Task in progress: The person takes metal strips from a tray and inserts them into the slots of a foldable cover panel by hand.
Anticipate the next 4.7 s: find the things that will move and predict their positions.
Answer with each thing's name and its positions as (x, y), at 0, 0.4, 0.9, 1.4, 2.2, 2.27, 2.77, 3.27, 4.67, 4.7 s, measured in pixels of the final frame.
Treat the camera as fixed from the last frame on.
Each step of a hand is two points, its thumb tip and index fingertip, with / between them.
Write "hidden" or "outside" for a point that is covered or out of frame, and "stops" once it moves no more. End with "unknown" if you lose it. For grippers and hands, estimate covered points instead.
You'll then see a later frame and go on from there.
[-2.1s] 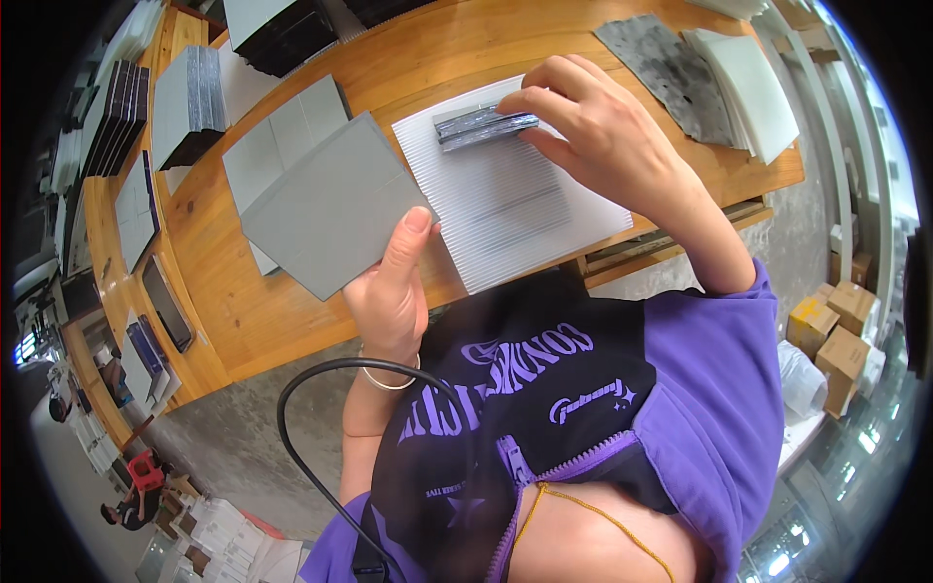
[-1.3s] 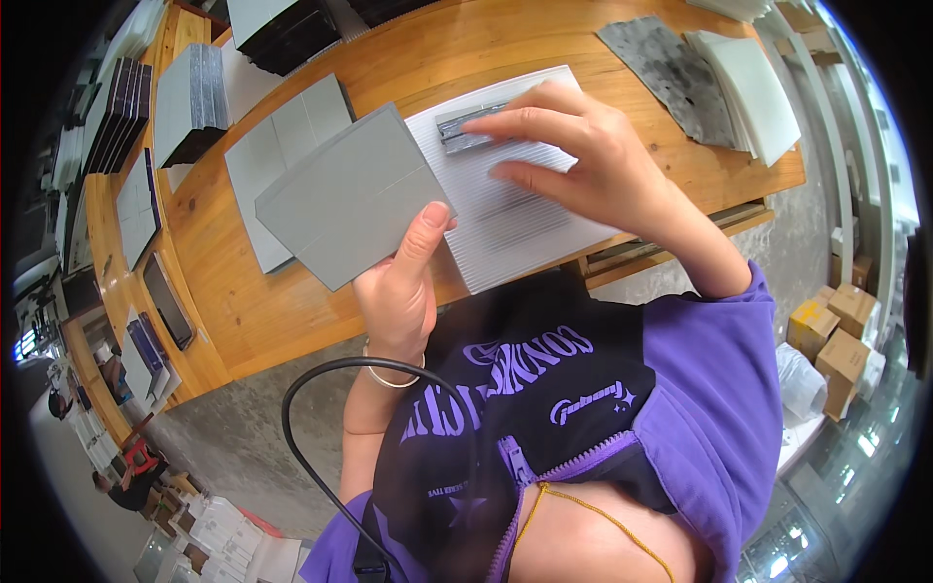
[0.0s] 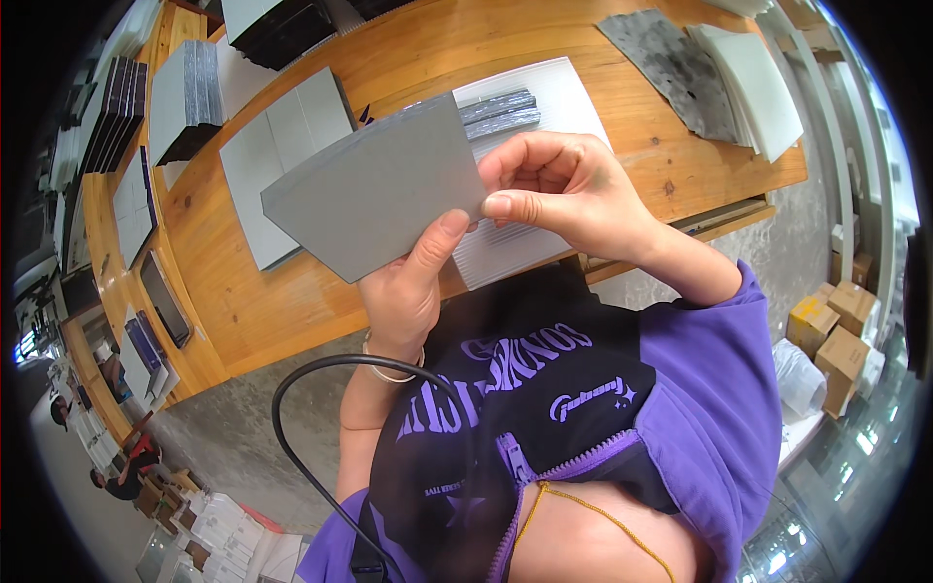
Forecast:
stack of scored gray panels: (376, 187) (377, 190) (350, 190) (351, 193) (327, 188) (331, 187) (353, 184) (372, 185) (362, 176) (362, 178)
bundle of gray metal strips: hidden hidden (481, 170) (445, 152) (499, 150) (497, 148) (482, 144) hidden hidden hidden
left hand: (454, 216)/(439, 177) (460, 222)/(443, 185) (434, 203)/(410, 175) (449, 206)/(430, 169) (397, 207)/(378, 177) (402, 206)/(381, 176) (431, 207)/(410, 177) (442, 209)/(413, 172) (448, 196)/(413, 160) (454, 197)/(421, 163)
right hand: (492, 207)/(477, 186) (500, 210)/(482, 191) (486, 211)/(472, 186) (485, 211)/(462, 166) (555, 153)/(542, 134) (552, 148)/(542, 129) (513, 179)/(495, 142) (484, 201)/(470, 183) (487, 196)/(478, 169) (486, 196)/(478, 168)

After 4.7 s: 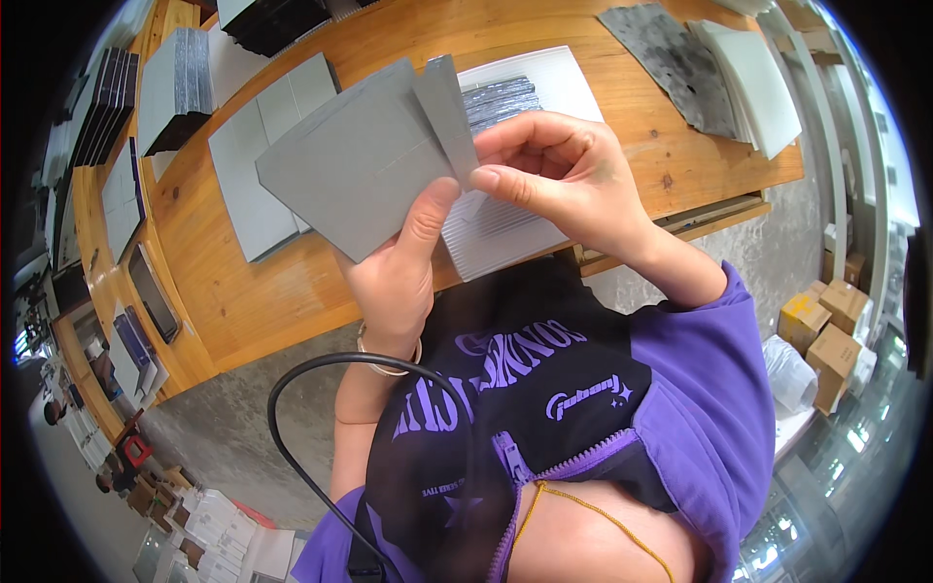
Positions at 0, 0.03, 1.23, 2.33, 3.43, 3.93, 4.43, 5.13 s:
stack of scored gray panels: (354, 163) (354, 165) (319, 178) (325, 177) (335, 171) (328, 177) (352, 173) (370, 174)
bundle of gray metal strips: (448, 120) (442, 120) (494, 139) (494, 135) (494, 135) (494, 135) (494, 135) hidden
single thin metal strip: hidden hidden (491, 184) (501, 198) (525, 220) (527, 201) hidden hidden
left hand: (444, 185)/(409, 147) (451, 185)/(416, 150) (396, 201)/(348, 159) (405, 196)/(361, 165) (415, 194)/(380, 168) (397, 199)/(354, 161) (420, 200)/(387, 159) (468, 202)/(467, 150)
right hand: (485, 185)/(475, 157) (484, 185)/(475, 157) (543, 132)/(539, 114) (532, 197)/(514, 177) (593, 202)/(577, 199) (586, 186)/(583, 175) (527, 153)/(527, 118) (478, 197)/(476, 175)

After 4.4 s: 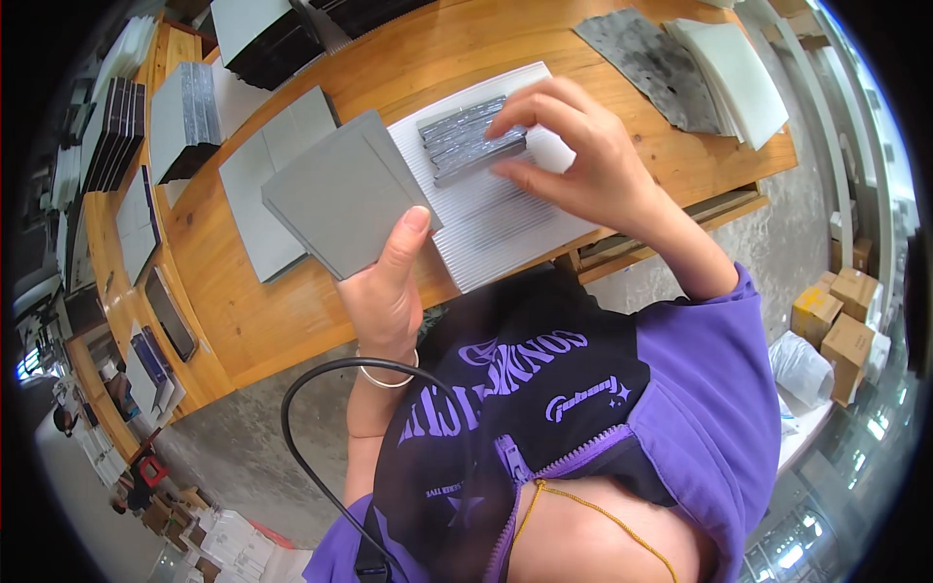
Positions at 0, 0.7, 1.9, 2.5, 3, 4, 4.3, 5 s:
stack of scored gray panels: (348, 195) (361, 196) (315, 226) (354, 209) (319, 312) (343, 292) (344, 292) (317, 257)
bundle of gray metal strips: hidden (428, 163) (481, 161) hidden hidden hidden hidden hidden
left hand: (411, 217)/(380, 181) (451, 216)/(449, 168) (381, 232)/(343, 209) (425, 233)/(396, 195) (369, 309)/(337, 289) (366, 310)/(345, 298) (364, 310)/(346, 301) (384, 278)/(354, 247)
right hand: (509, 167)/(505, 134) (463, 211)/(461, 191) (520, 162)/(520, 153) (455, 227)/(443, 203) (391, 347)/(324, 297) (374, 308)/(329, 285) (375, 313)/(335, 287) (417, 282)/(406, 257)

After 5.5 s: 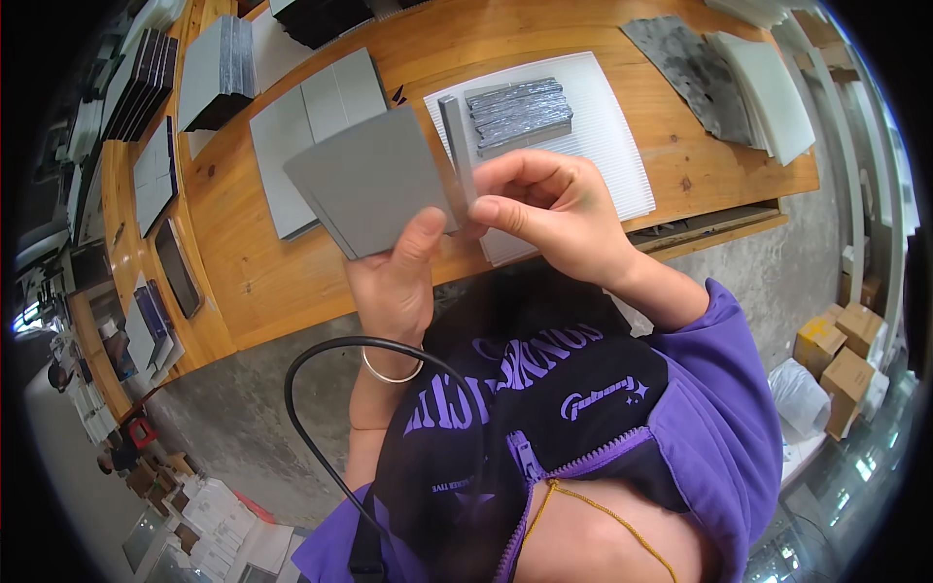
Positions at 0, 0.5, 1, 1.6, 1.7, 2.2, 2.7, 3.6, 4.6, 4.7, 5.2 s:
stack of scored gray panels: (367, 182) (368, 177) (390, 180) (413, 174) (420, 182) (412, 182) (363, 166) (421, 166) (415, 168) (419, 171) (447, 167)
bundle of gray metal strips: (459, 153) (466, 172) (467, 153) (494, 154) (498, 158) (489, 164) (536, 171) hidden hidden hidden hidden
bundle of gray metal strips: hidden hidden hidden hidden hidden hidden hidden hidden (483, 140) (490, 148) (517, 147)
left hand: (427, 214)/(409, 183) (442, 197)/(414, 170) (461, 205)/(433, 172) (479, 204)/(454, 174) (486, 215)/(466, 182) (477, 204)/(451, 170) (423, 188)/(402, 173) (486, 205)/(466, 175) (481, 198)/(461, 167) (482, 200)/(462, 170) (497, 205)/(466, 172)
right hand: (481, 212)/(466, 189) (476, 215)/(467, 182) (487, 210)/(475, 176) (511, 216)/(493, 183) (521, 222)/(508, 185) (513, 220)/(501, 186) (591, 175)/(577, 156) (513, 211)/(500, 182) (511, 200)/(505, 162) (515, 203)/(506, 164) (534, 208)/(515, 180)

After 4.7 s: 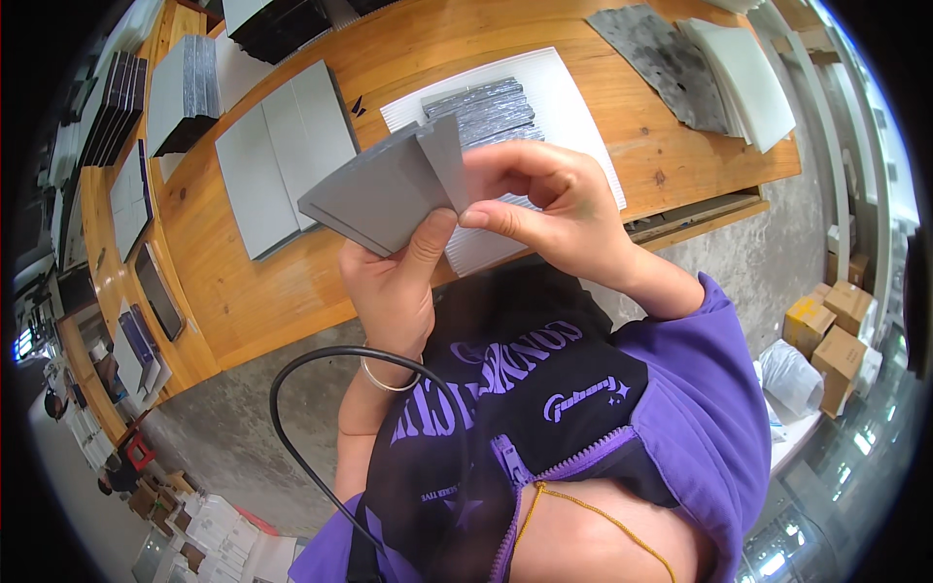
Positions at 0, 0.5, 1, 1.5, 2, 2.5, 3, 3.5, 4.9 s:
stack of scored gray panels: (375, 189) (403, 183) (342, 182) (376, 178) (404, 176) (386, 181) (396, 193) (424, 177) (343, 180)
bundle of gray metal strips: (445, 160) (474, 157) (497, 162) (489, 165) hidden hidden hidden hidden hidden
bundle of gray metal strips: hidden hidden hidden hidden hidden (496, 163) (453, 178) (481, 167) (499, 182)
left hand: (440, 215)/(419, 184) (456, 219)/(424, 185) (390, 213)/(378, 187) (423, 207)/(402, 181) (453, 217)/(427, 183) (441, 219)/(427, 188) (464, 225)/(433, 172) (468, 226)/(442, 180) (383, 210)/(373, 190)
right hand: (473, 217)/(463, 176) (493, 220)/(474, 191) (550, 168)/(540, 152) (519, 184)/(496, 150) (484, 213)/(468, 187) (496, 211)/(480, 185) (480, 215)/(472, 166) (498, 225)/(480, 193) (517, 181)/(513, 158)

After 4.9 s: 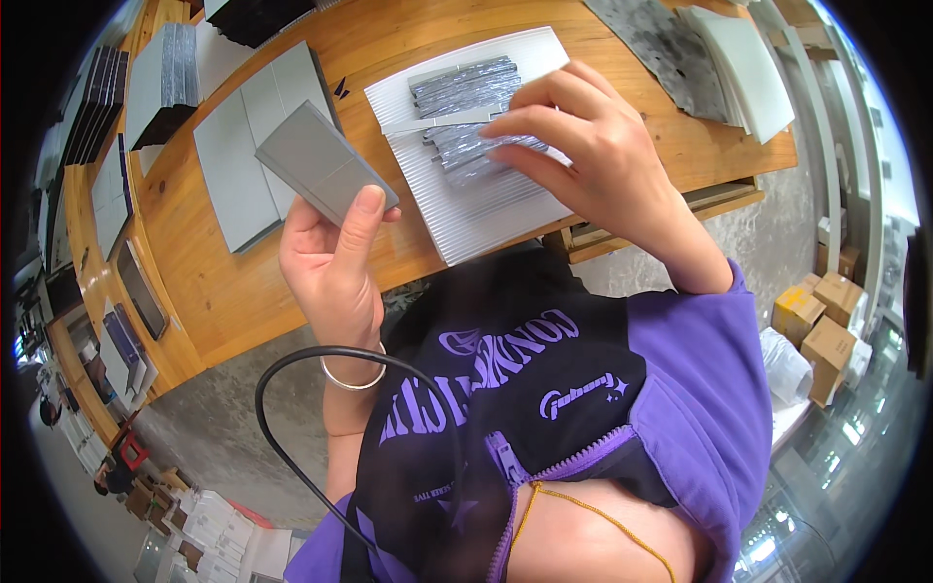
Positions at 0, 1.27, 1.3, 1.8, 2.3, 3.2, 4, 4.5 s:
stack of scored gray panels: (324, 163) (342, 159) (344, 159) (388, 170) (405, 163) (381, 175) (347, 168) (378, 171)
bundle of gray metal strips: hidden hidden hidden hidden hidden (435, 169) (504, 205) (505, 177)
left hand: (366, 194)/(356, 174) (390, 193)/(378, 172) (393, 193)/(380, 171) (447, 221)/(417, 174) (450, 211)/(421, 170) (450, 211)/(415, 167) (400, 206)/(378, 178) (429, 209)/(405, 177)
right hand: (511, 164)/(507, 139) (536, 168)/(531, 144) (531, 170)/(526, 144) (477, 221)/(458, 186) (482, 208)/(467, 177) (475, 208)/(461, 163) (563, 189)/(553, 171) (544, 175)/(533, 146)

